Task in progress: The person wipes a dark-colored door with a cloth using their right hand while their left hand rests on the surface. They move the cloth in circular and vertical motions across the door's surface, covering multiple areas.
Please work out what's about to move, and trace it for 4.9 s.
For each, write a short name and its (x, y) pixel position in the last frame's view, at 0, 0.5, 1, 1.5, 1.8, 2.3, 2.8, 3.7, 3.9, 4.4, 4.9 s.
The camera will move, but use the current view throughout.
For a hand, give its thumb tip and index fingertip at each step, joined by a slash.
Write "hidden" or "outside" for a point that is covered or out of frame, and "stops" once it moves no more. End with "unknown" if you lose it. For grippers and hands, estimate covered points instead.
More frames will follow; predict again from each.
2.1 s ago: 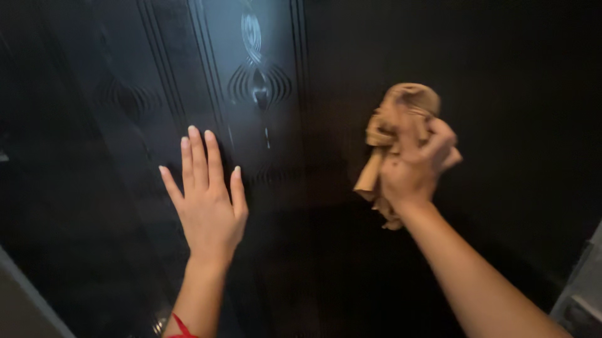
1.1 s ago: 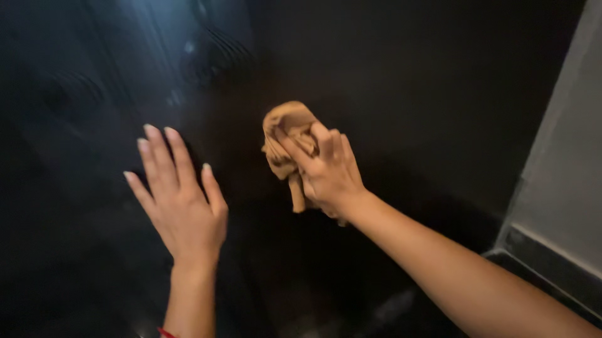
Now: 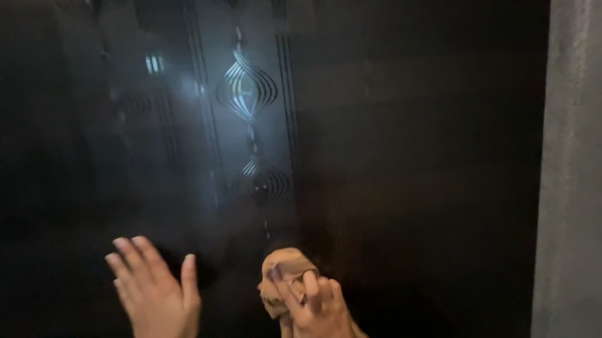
tan cleaning cloth: (288, 282) (396, 232) (292, 248) (414, 224) (298, 230) (388, 203) (439, 245) (246, 253) (302, 285) (360, 228) (333, 303)
left hand: (189, 257)/(135, 239) (192, 263)/(162, 232) (193, 265)/(163, 230) (203, 272)/(178, 238) (202, 269)/(173, 235) (194, 284)/(166, 250) (196, 279)/(163, 247) (194, 290)/(163, 253) (194, 291)/(164, 252) (191, 287)/(160, 251) (197, 297)/(168, 257)
right hand: (284, 307)/(279, 277) (385, 243)/(394, 227) (298, 268)/(284, 236) (404, 234)/(417, 201) (298, 259)/(293, 231) (382, 213)/(390, 204) (431, 221)/(445, 215) (245, 274)/(237, 242) (298, 301)/(295, 284) (353, 237)/(359, 222) (327, 318)/(313, 303)

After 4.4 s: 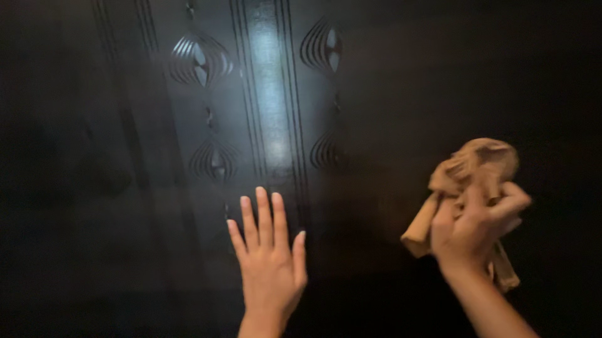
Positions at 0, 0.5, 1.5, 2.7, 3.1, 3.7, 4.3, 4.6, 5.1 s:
tan cleaning cloth: (468, 192) (422, 270) (419, 283) (438, 225) (390, 158) (573, 188) (354, 45) (437, 61) outside
left hand: (301, 233)/(274, 195) (306, 243)/(282, 202) (302, 256)/(283, 215) (300, 238)/(263, 207) (319, 164)/(270, 130) (313, 164)/(272, 123) (285, 110)/(253, 63) (253, 57)/(202, 9) (207, 79)/(162, 50)
right hand: (459, 201)/(467, 186) (413, 283)/(400, 267) (411, 285)/(405, 268) (429, 237)/(428, 206) (394, 178)/(388, 140) (576, 139)/(590, 142) (342, 67)/(345, 8) (437, 82)/(446, 34) outside

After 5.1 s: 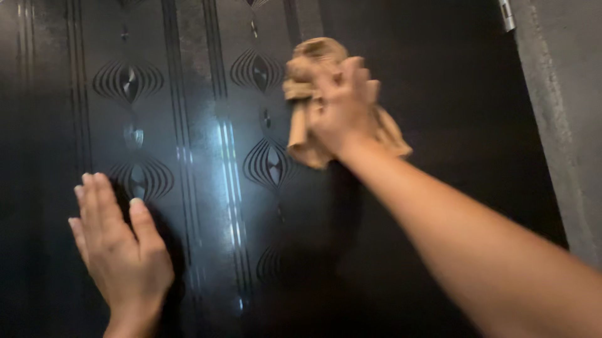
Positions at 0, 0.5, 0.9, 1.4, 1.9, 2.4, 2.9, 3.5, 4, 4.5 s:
tan cleaning cloth: (320, 94) (258, 309) outside outside outside outside outside outside outside outside
left hand: (137, 204)/(95, 177) (174, 250)/(130, 227) (183, 321)/(138, 297) outside/(166, 320) outside outside outside outside outside outside
right hand: (317, 105)/(309, 68) (231, 325)/(206, 304) outside/(339, 325) outside outside outside outside outside outside outside

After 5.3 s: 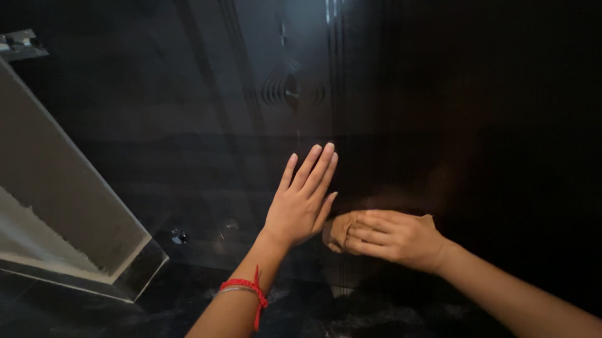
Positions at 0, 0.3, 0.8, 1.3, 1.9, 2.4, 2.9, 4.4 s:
tan cleaning cloth: (353, 232) (424, 266) (367, 241) (424, 264) (424, 282) (401, 254) (420, 211) (387, 252)
left hand: (334, 194)/(334, 155) (336, 197)/(340, 159) (348, 228)/(372, 198) (339, 230)/(374, 204) (337, 233)/(367, 206) (348, 224)/(373, 192) (324, 145)/(297, 104) (323, 165)/(300, 123)
right hand: (373, 241)/(357, 238) (435, 269)/(422, 268) (400, 253)/(366, 251) (457, 313)/(429, 308) (491, 279)/(452, 289) (414, 285)/(400, 237) (440, 226)/(422, 217) (412, 264)/(390, 251)

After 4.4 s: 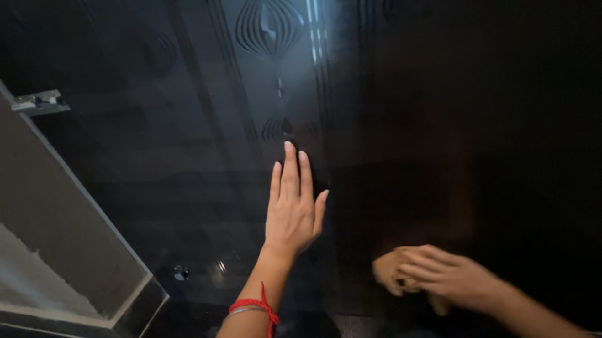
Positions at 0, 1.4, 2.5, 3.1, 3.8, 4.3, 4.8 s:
tan cleaning cloth: (397, 272) (344, 254) (386, 289) (369, 240) (460, 222) (453, 189) (463, 252)
left hand: (325, 191)/(301, 154) (325, 223)/(330, 180) (326, 238)/(342, 193) (335, 223)/(346, 187) (343, 222)/(355, 187) stops
right hand: (424, 284)/(400, 272) (358, 264)/(339, 249) (411, 309)/(387, 283) (390, 256)/(377, 243) (470, 238)/(467, 220) (463, 191)/(443, 178) (476, 263)/(459, 246)

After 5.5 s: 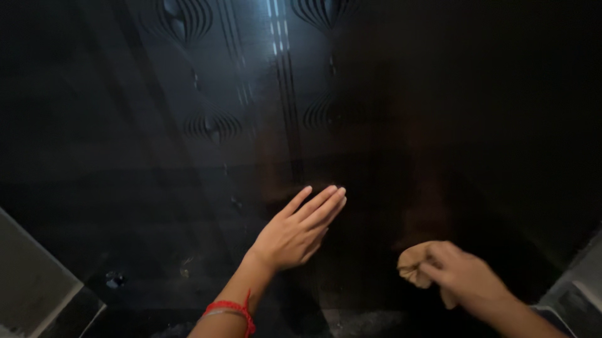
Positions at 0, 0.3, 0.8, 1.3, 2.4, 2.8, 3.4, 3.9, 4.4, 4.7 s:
tan cleaning cloth: (423, 266) (414, 214) (447, 261) (367, 256) (404, 295) (459, 295) (378, 257) (417, 239) (500, 257) (457, 222)
left hand: (325, 232)/(343, 198) (324, 235)/(347, 200) (324, 238)/(348, 209) (323, 256)/(347, 227) (323, 271)/(354, 261) (326, 271)/(356, 259) (337, 244)/(357, 214) (350, 220)/(365, 185) (362, 217)/(380, 182) (395, 212)/(410, 179)
right hand: (432, 279)/(416, 262) (427, 223)/(413, 214) (459, 277)/(438, 259) (376, 273)/(370, 262) (421, 314)/(406, 305) (467, 312)/(464, 310) (387, 263)/(387, 255) (428, 248)/(432, 225) (492, 236)/(521, 239) (452, 223)/(475, 212)

